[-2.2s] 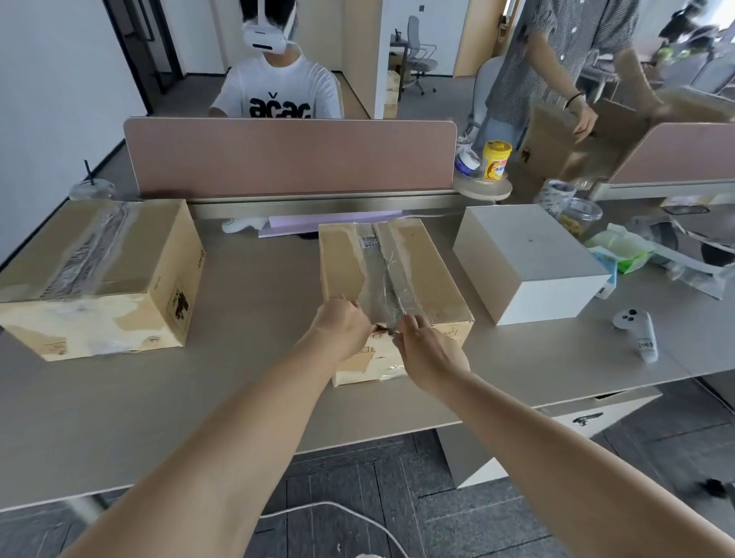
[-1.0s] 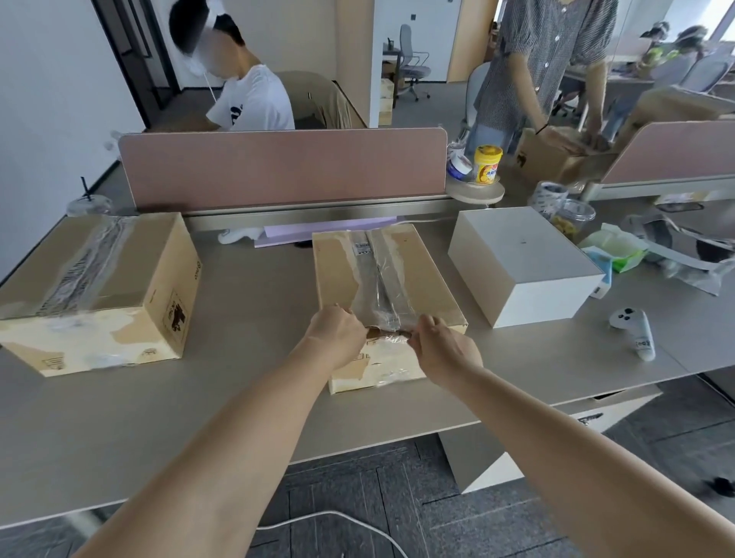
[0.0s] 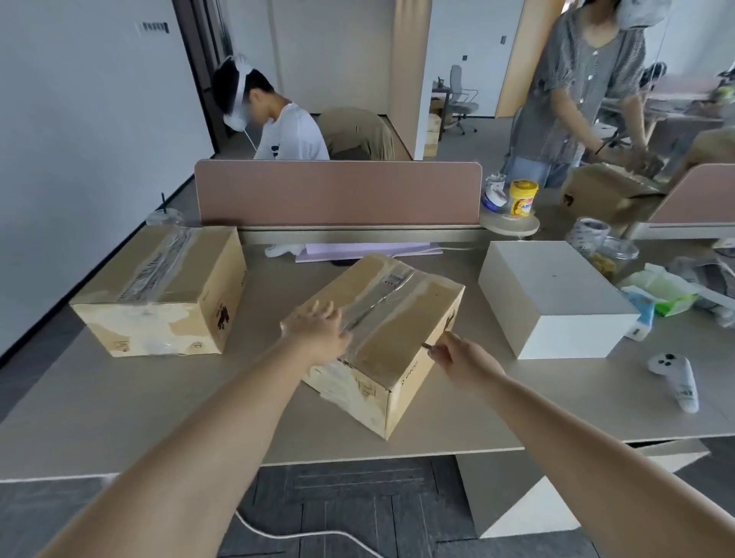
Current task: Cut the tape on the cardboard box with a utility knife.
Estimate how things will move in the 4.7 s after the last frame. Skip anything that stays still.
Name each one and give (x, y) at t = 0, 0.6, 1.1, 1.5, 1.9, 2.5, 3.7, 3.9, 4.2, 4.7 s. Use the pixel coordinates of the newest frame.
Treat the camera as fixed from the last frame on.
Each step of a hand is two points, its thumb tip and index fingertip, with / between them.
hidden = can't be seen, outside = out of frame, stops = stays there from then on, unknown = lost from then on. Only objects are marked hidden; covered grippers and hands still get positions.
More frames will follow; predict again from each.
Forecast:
taped brown cardboard box: (379, 334) (361, 333) (331, 326) (343, 327) (362, 338) stops
utility knife: (428, 346) (420, 341) (405, 333) (437, 325) (439, 339) (432, 354) (420, 348) (428, 333) (419, 348) (423, 336)
left hand: (356, 330)/(340, 303) (341, 374)/(328, 323) (376, 362)/(365, 314) (414, 363)/(389, 321) (414, 375)/(376, 341) (401, 361)/(370, 339) (384, 364)/(371, 335) stops
right hand: (434, 345)/(442, 353) (427, 342)/(435, 350) (412, 333)/(415, 341) (443, 323)/(444, 329) (441, 344)/(443, 346) (435, 354)/(429, 354) (427, 344)/(416, 344) (436, 330)/(432, 334) (427, 342)/(415, 343) (428, 332)/(416, 332)

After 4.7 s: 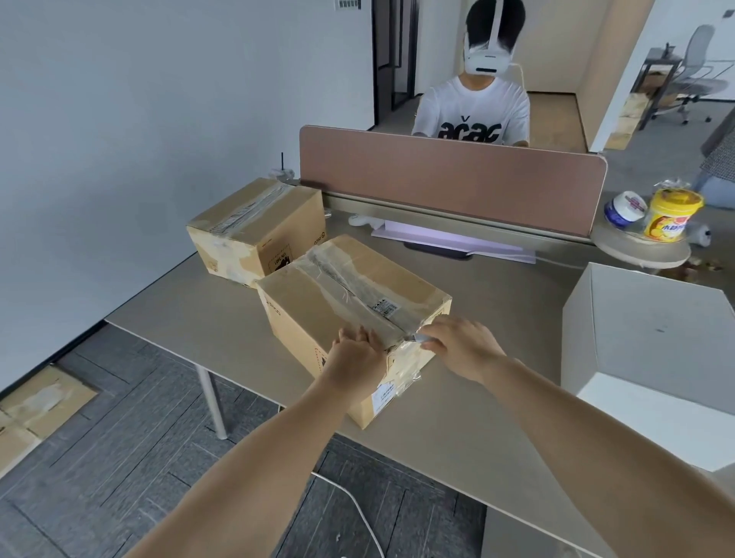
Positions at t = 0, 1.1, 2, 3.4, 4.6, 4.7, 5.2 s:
taped brown cardboard box: (351, 315) (352, 316) (352, 315) (371, 323) (374, 322) (372, 320) (368, 321)
utility knife: (420, 338) (424, 334) (424, 329) (346, 276) (334, 272) (337, 273) (368, 290)
left hand: (363, 350)/(368, 319) (367, 352)/(371, 320) (364, 348)/(369, 318) (309, 291)/(307, 260) (315, 291)/(322, 269) (323, 296)/(322, 268) (347, 306)/(341, 278)
right hand: (425, 336)/(417, 332) (429, 331)/(431, 328) (431, 326)/(435, 326) (350, 277)/(347, 264) (347, 270)/(338, 269) (354, 275)/(342, 272) (387, 293)/(371, 284)

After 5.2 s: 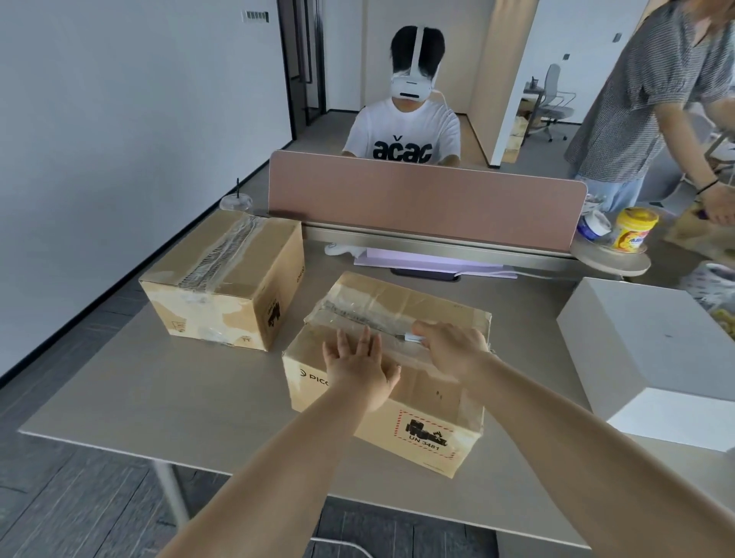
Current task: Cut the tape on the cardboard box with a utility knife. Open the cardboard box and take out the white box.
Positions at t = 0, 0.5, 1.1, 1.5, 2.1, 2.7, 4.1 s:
taped brown cardboard box: (393, 366) (389, 365) (386, 363) (382, 356) (374, 355) (374, 355) (389, 361)
utility knife: (413, 338) (454, 350) (514, 371) (542, 391) outside outside outside
left hand: (397, 361)/(375, 328) (426, 367)/(404, 335) (446, 377)/(430, 341) (463, 385)/(445, 344) (624, 522)/(622, 469) (633, 516)/(625, 464) (425, 406)/(411, 350)
right hand: (440, 340)/(415, 331) (468, 347)/(444, 340) (520, 364)/(490, 351) (539, 387)/(531, 374) outside (733, 539)/(718, 526) (446, 357)/(464, 335)

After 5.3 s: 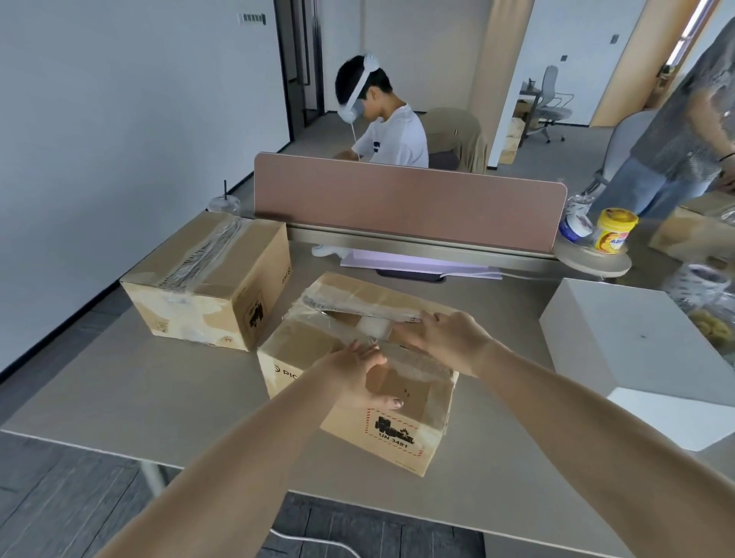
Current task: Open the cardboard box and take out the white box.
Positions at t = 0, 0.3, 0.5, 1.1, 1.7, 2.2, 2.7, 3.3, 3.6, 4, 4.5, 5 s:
taped brown cardboard box: (362, 366) (364, 368) (364, 368) (368, 360) (359, 364) (362, 367) (368, 368) (365, 378) (380, 372) (403, 361) (400, 356) (419, 353)
left hand: (400, 404)/(386, 356) (400, 407)/(386, 356) (400, 406)/(386, 355) (399, 407)/(383, 354) (415, 418)/(413, 329) (411, 417)/(400, 326) (411, 369)/(383, 344) (419, 460)/(367, 410) (435, 458)/(362, 393) (390, 410)/(350, 346) (355, 376)/(349, 325) (358, 375)/(342, 337)
right hand: (437, 340)/(397, 319) (450, 324)/(417, 301) (453, 317)/(416, 294) (464, 282)/(423, 264) (463, 323)/(413, 313) (443, 336)/(419, 342) (451, 361)/(434, 353) (441, 397)/(436, 368) (442, 412)/(443, 377) (443, 426)/(428, 389) (443, 389)/(444, 381) (513, 390)/(505, 370)

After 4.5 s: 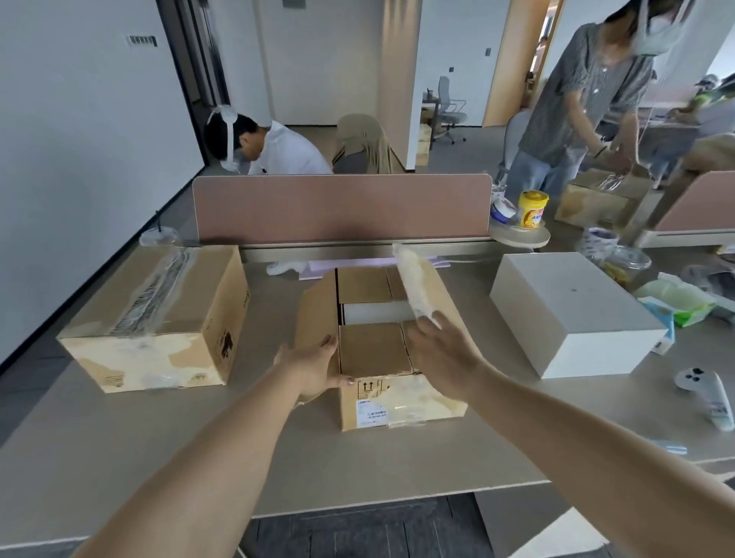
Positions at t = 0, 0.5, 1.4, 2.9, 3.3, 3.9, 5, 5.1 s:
taped brown cardboard box: (385, 351) (404, 344) (406, 344) (414, 363) (413, 357) (435, 352) (418, 362) (419, 361)
left hand: (354, 377)/(335, 331) (356, 376)/(329, 344) (389, 333)/(356, 318) (342, 395)/(338, 395) (359, 418)/(373, 418) (471, 416)/(470, 370) (387, 354)/(331, 331) (384, 356)/(333, 340)
right hand: (438, 368)/(436, 361) (493, 354)/(482, 340) (441, 334)/(445, 318) (429, 366)/(445, 390) (416, 368)/(448, 371) (462, 368)/(468, 359) (503, 372)/(490, 331) (503, 371)/(490, 330)

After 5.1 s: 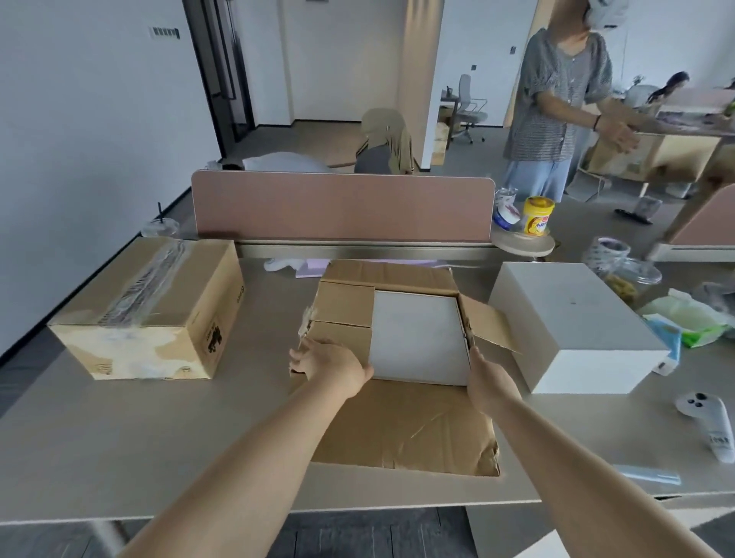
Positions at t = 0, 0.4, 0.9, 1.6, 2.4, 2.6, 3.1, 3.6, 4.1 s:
plain white box: (417, 337) (417, 337) (417, 337) (417, 337) (417, 337) (417, 337) (394, 326) stops
left hand: (363, 362)/(315, 342) (326, 316)/(326, 317) (307, 357)/(293, 329) (332, 340)/(294, 321) (334, 344)/(311, 316) (331, 350)/(309, 325) (334, 354)/(313, 351) stops
right hand: (486, 384)/(477, 341) (485, 362)/(475, 345) (478, 360)/(452, 338) (486, 352)/(447, 332) (480, 360)/(457, 338) (479, 367)/(462, 336) (467, 352)/(457, 337) (464, 346)/(466, 325) (464, 344)/(465, 334)

